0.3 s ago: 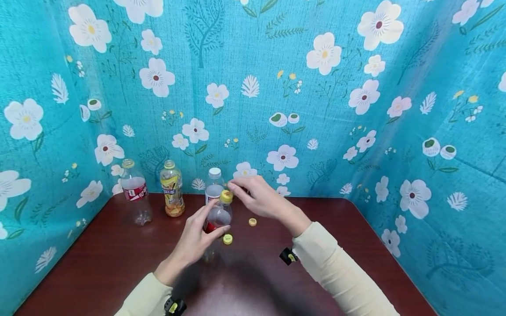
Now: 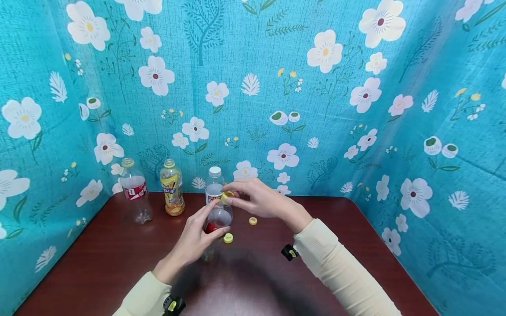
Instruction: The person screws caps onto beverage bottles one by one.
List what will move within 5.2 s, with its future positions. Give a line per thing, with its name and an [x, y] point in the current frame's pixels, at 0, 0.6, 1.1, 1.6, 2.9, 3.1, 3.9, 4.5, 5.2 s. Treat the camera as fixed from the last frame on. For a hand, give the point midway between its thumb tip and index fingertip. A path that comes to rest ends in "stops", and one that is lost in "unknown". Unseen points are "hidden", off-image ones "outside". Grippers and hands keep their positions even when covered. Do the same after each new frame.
clear cola bottle with red label: [217, 225] [214, 225] [214, 225] [215, 224] [215, 225] [214, 225] [208, 207] [207, 199] [210, 198]
golden yellow bottle cap: [227, 197] [224, 198] [224, 196] [225, 198] [225, 196] [225, 196] [209, 178] [206, 171] [209, 170]
left hand: [228, 214] [226, 215] [225, 212] [227, 214] [228, 214] [227, 213] [215, 195] [212, 186] [215, 185]
right hand: [227, 200] [223, 203] [223, 199] [225, 202] [227, 199] [230, 200] [254, 204] [261, 210] [263, 213]

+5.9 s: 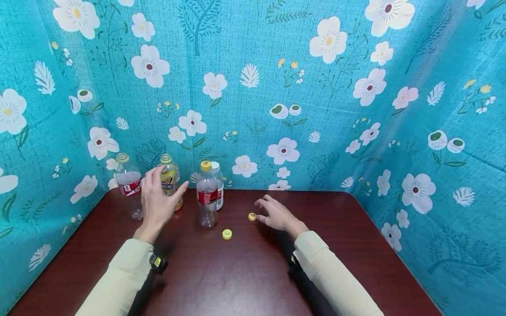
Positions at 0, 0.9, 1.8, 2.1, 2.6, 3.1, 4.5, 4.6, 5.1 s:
iced tea bottle with yellow label: [169, 182] [171, 183] [172, 194] [174, 202] [174, 205] [177, 209] [204, 215] [206, 216] [211, 218]
lime yellow bottle cap: [227, 234] [227, 234] [227, 234] [227, 235] [231, 235] [232, 234] [244, 198] [243, 195] [239, 191]
left hand: [180, 175] [173, 169] [178, 180] [181, 189] [181, 192] [185, 195] [215, 206] [216, 207] [224, 209]
right hand: [260, 212] [233, 233] [228, 239] [228, 239] [230, 241] [232, 237] [244, 202] [244, 200] [240, 194]

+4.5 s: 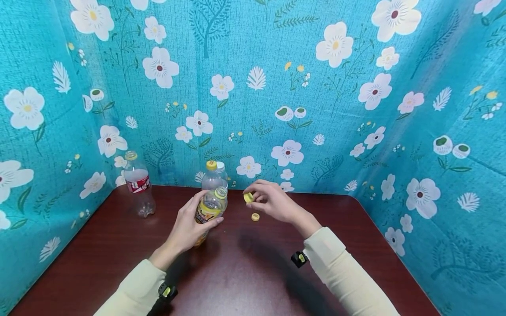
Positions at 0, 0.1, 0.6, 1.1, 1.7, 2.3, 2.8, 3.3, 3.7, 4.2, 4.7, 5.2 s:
iced tea bottle with yellow label: [209, 213] [211, 214] [216, 216] [222, 217] [225, 218] stops
lime yellow bottle cap: [248, 197] [248, 195] [244, 191] [243, 192] [241, 195] stops
left hand: [220, 205] [221, 206] [228, 208] [234, 211] [237, 212] stops
right hand: [249, 201] [248, 199] [245, 193] [244, 196] [242, 196] [241, 196] [240, 196] [241, 197] [238, 195] [240, 198] [241, 194] [240, 198]

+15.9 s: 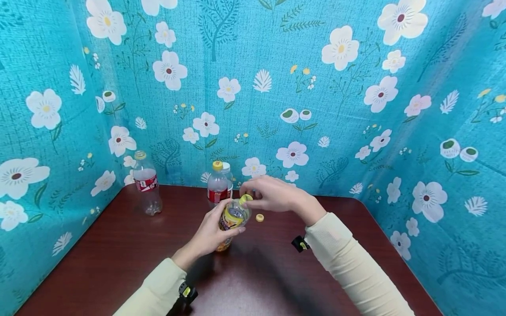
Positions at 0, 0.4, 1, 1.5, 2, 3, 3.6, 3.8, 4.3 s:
iced tea bottle with yellow label: [232, 222] [226, 220] [190, 197] [192, 185] stops
lime yellow bottle cap: [246, 200] [238, 199] [191, 172] [192, 161] stops
left hand: [244, 214] [238, 213] [196, 188] [197, 175] [199, 173] [160, 168] [144, 163] [147, 164] [156, 172]
right hand: [246, 204] [246, 201] [260, 207] [262, 215] [262, 216] [260, 212] [260, 214] [261, 216] [261, 218]

